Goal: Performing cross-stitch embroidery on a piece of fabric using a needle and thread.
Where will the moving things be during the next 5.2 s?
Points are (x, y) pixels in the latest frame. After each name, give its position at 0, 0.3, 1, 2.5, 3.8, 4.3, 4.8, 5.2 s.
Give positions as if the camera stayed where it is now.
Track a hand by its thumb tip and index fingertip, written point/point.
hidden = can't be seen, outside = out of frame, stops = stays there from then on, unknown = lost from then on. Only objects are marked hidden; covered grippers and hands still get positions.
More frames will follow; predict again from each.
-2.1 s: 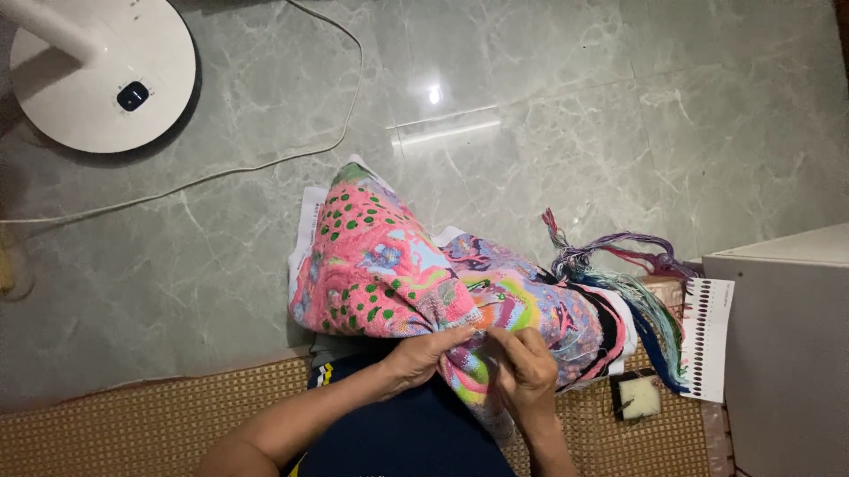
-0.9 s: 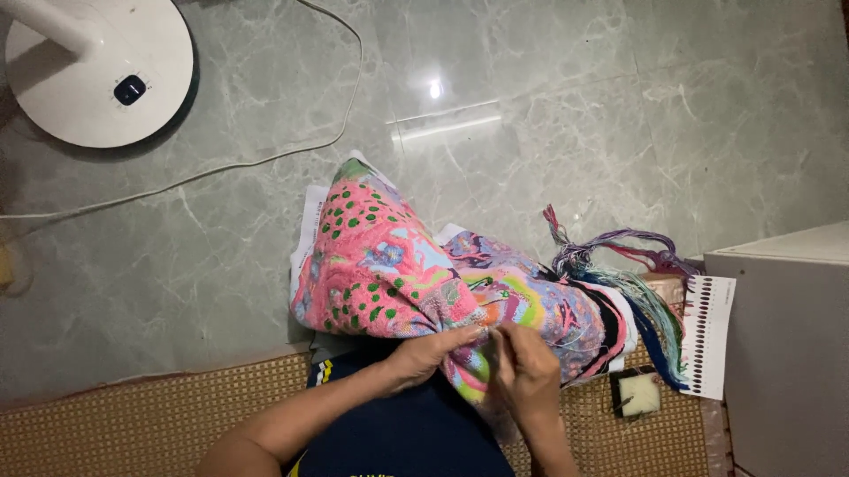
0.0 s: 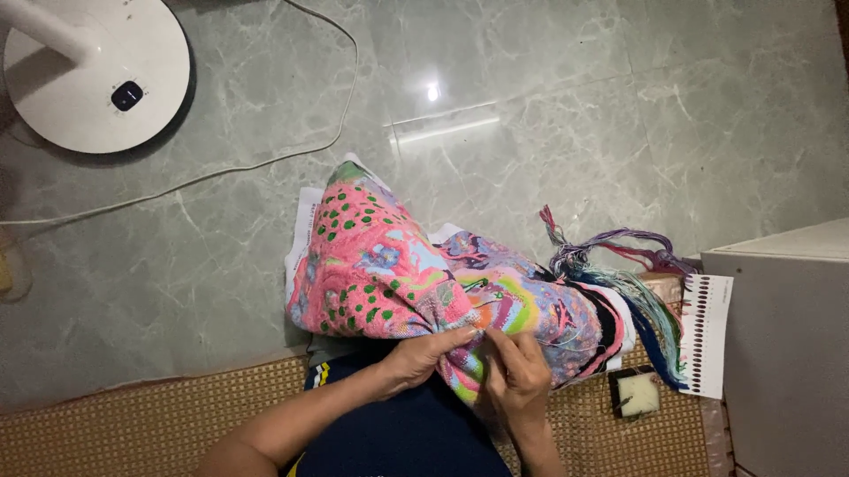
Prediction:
needle with white thread: (482, 329) (481, 327) (478, 330) (484, 333) (616, 320) (534, 321) (476, 322) (619, 285)
left hand: (468, 336)/(482, 336) (467, 339)/(483, 338) (465, 335)/(481, 335) (466, 345)/(480, 339) (456, 345)/(470, 347) (462, 350)/(472, 331) (454, 347)/(466, 344) (455, 350)/(472, 342)
right hand: (489, 349)/(488, 327) (489, 347)/(486, 325) (490, 340)/(483, 324) (490, 349)/(494, 325) (667, 300)/(655, 326) (810, 312)/(787, 319) (488, 323)/(486, 321) (628, 282)/(623, 289)

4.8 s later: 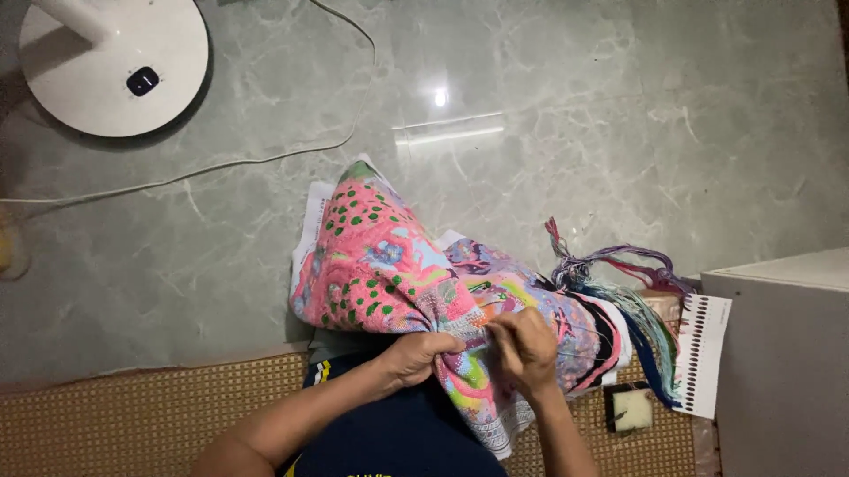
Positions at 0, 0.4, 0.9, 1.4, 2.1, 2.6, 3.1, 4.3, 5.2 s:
needle with white thread: (483, 323) (626, 298) (654, 311) (514, 330) (494, 331) (512, 323) (490, 330) stops
left hand: (458, 348)/(470, 347) (459, 352)/(476, 345) (467, 346)/(480, 344) (475, 334)/(489, 329) (475, 336)/(487, 336) (474, 340)/(488, 336) (472, 338)/(485, 337) stops
right hand: (495, 326)/(493, 323) (635, 295)/(630, 302) (654, 317)/(653, 316) (518, 337)/(510, 327) (500, 332)/(495, 333) (516, 340)/(513, 322) (493, 352)/(496, 330) (485, 346)/(488, 325) (494, 343)/(492, 327)

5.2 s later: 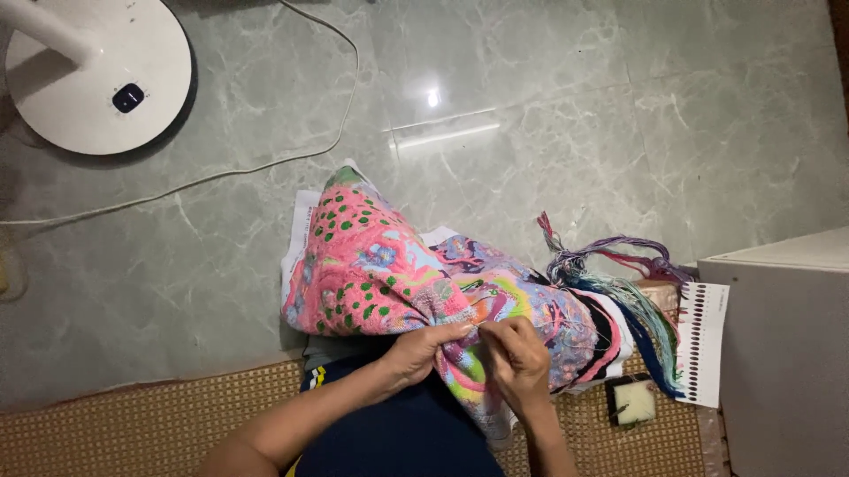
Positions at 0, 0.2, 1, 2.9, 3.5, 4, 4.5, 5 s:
needle with white thread: (476, 326) (475, 326) (477, 329) hidden (471, 345) (479, 343) (472, 343) (471, 350)
right hand: (484, 340)/(480, 324) (484, 340)/(480, 325) (484, 331)/(480, 334) (624, 441)/(630, 404) (472, 353)/(468, 354) (483, 357)/(482, 346) (461, 353)/(468, 358) (466, 364)/(465, 374)

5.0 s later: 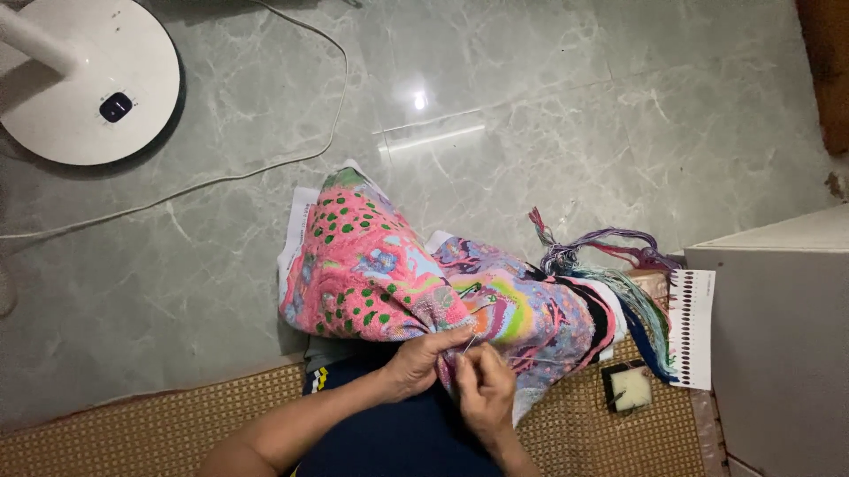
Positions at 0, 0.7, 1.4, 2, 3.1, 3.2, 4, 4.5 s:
needle with white thread: (470, 343) (493, 342) (477, 333) (476, 330) (475, 336) stops
right hand: (466, 357)/(465, 367) (501, 352)/(498, 340) (484, 358)/(484, 331) (487, 356)/(479, 329) (483, 346)/(480, 334) (483, 347)/(479, 334) (483, 347)/(477, 337) (488, 343)/(484, 339)

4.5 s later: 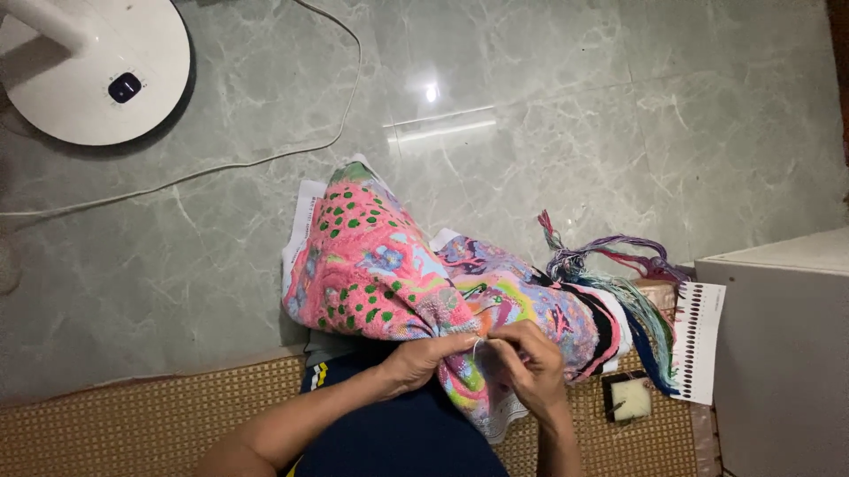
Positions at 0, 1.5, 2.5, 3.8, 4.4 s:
needle with white thread: (484, 339) hidden (725, 231) (527, 347) (501, 337)
left hand: (468, 343)/(483, 342) (470, 348)/(479, 333) (479, 359)/(498, 356) (485, 341)/(501, 339) (483, 340)/(498, 343)
right hand: (495, 343)/(491, 338) (704, 252)/(689, 222) (734, 229)/(731, 237) (535, 353)/(527, 351) (506, 361)/(507, 336)

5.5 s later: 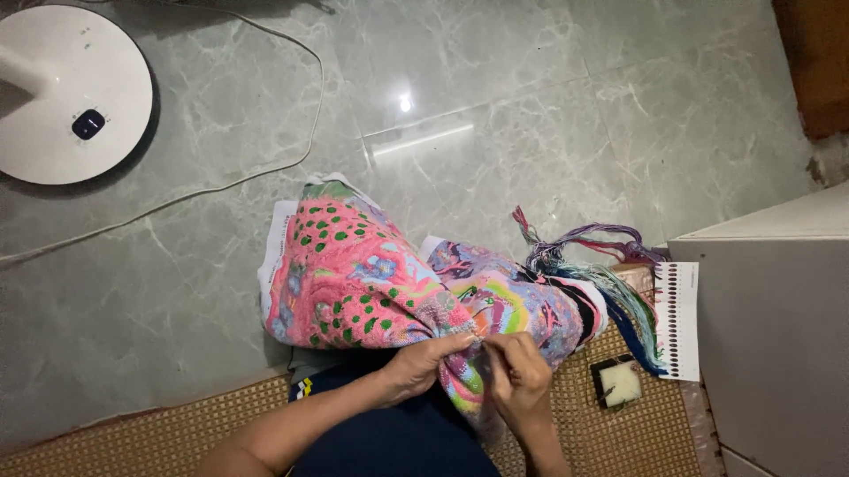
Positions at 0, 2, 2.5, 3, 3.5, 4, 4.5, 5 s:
needle with white thread: (480, 339) hidden hidden (532, 340) (476, 328) stops
left hand: (467, 342)/(483, 340) (460, 336)/(480, 331) (465, 320)/(473, 308) (463, 338)/(478, 330) stops

